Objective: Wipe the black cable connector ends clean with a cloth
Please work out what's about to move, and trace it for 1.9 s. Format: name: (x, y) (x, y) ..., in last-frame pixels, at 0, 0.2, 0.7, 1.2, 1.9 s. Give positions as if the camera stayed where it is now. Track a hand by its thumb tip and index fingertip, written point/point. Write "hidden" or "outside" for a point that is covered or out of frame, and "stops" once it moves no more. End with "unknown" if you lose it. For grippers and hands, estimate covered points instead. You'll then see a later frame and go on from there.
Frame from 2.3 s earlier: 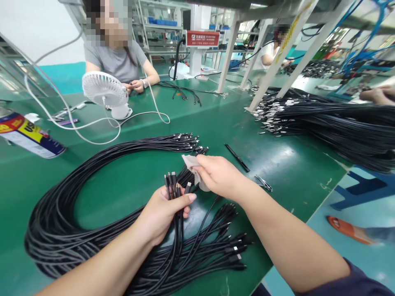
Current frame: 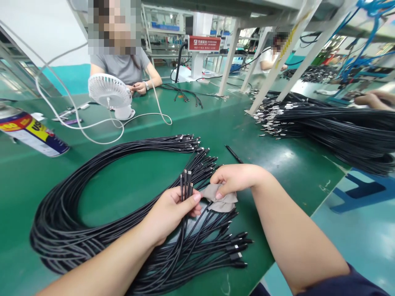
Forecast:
grey wiping cloth: (219, 197) (219, 184) (205, 174) (230, 140) (206, 169)
right hand: (217, 201)/(223, 194) (214, 185)/(219, 185) (204, 166)/(204, 163) (222, 137)/(224, 140) (203, 156)/(201, 161)

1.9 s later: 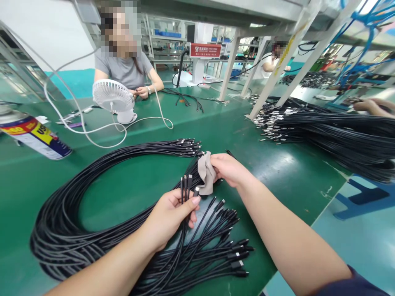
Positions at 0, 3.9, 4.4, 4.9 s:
grey wiping cloth: (206, 173) (190, 191) (194, 199) (200, 197)
right hand: (203, 160)/(202, 165) (187, 201)/(188, 191) (184, 205)/(188, 193) (188, 190)/(197, 187)

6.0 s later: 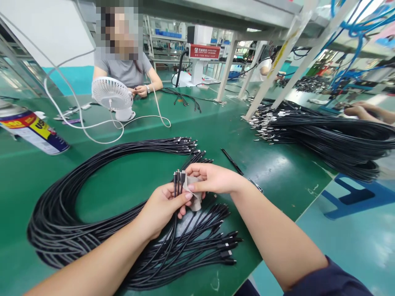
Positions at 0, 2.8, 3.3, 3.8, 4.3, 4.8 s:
left hand: (196, 193)/(191, 197) (201, 202)/(192, 201) stops

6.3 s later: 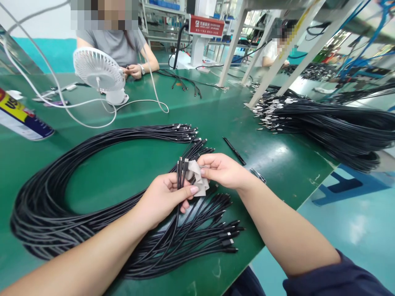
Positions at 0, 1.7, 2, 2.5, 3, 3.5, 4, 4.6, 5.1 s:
grey wiping cloth: (197, 178) (220, 149) (222, 152) (233, 148) (222, 152) (199, 174) (197, 176) stops
small bunch of black cables: (180, 193) (181, 195) (181, 193) (183, 193) (191, 198) (184, 195) (182, 193) stops
left hand: (204, 190)/(192, 192) (200, 192)/(192, 193) (202, 188)/(193, 195) (200, 184)/(196, 199) (204, 197)/(204, 210) (200, 187)/(199, 200) (201, 187)/(197, 198) (204, 190)/(197, 198) (202, 192)/(189, 194)
right hand: (196, 175)/(199, 176) (221, 137)/(210, 142) (222, 136)/(214, 142) (236, 135)/(227, 133) (223, 137)/(217, 138) (194, 182)/(195, 181) (190, 180)/(192, 180) (192, 179)/(193, 182) (190, 183)/(193, 181)

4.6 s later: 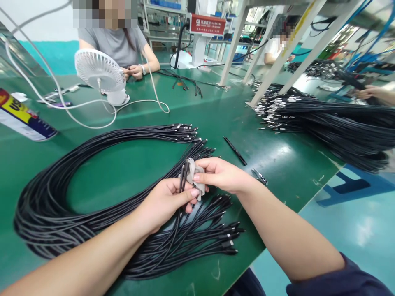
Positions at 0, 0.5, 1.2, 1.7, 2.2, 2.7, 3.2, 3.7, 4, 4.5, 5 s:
grey wiping cloth: (196, 177) (194, 178) (193, 177) (198, 175) (199, 171) (201, 162) (199, 179) (204, 174) (200, 173) (211, 156) (205, 153)
left hand: (203, 191)/(195, 198) (201, 193)/(188, 195) (199, 188)/(187, 191) (201, 186)/(195, 194) (201, 185)/(197, 195) (201, 185)/(196, 194) (203, 187)/(199, 194) (205, 195)/(199, 192) (203, 194)/(199, 195) (204, 196)/(202, 196) unknown
right hand: (190, 179)/(192, 182) (188, 183)/(192, 182) (192, 172)/(195, 177) (196, 169)/(198, 175) (195, 165)/(198, 172) (202, 156)/(207, 166) (190, 182)/(195, 182) (198, 172)/(202, 179) (195, 169)/(199, 178) (208, 148)/(207, 162) (213, 150)/(201, 164)

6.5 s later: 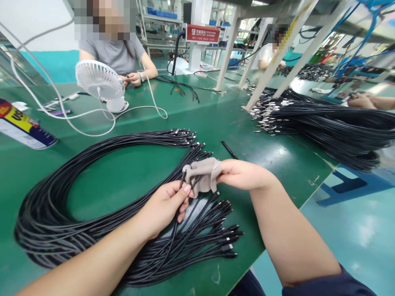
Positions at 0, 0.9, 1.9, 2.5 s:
left hand: (196, 184)/(192, 197) (200, 189)/(191, 201) (203, 194)/(191, 204) (202, 193)/(192, 205)
right hand: (214, 183)/(202, 187) (196, 189)/(194, 185) (198, 183)/(196, 185) (195, 186)/(199, 190)

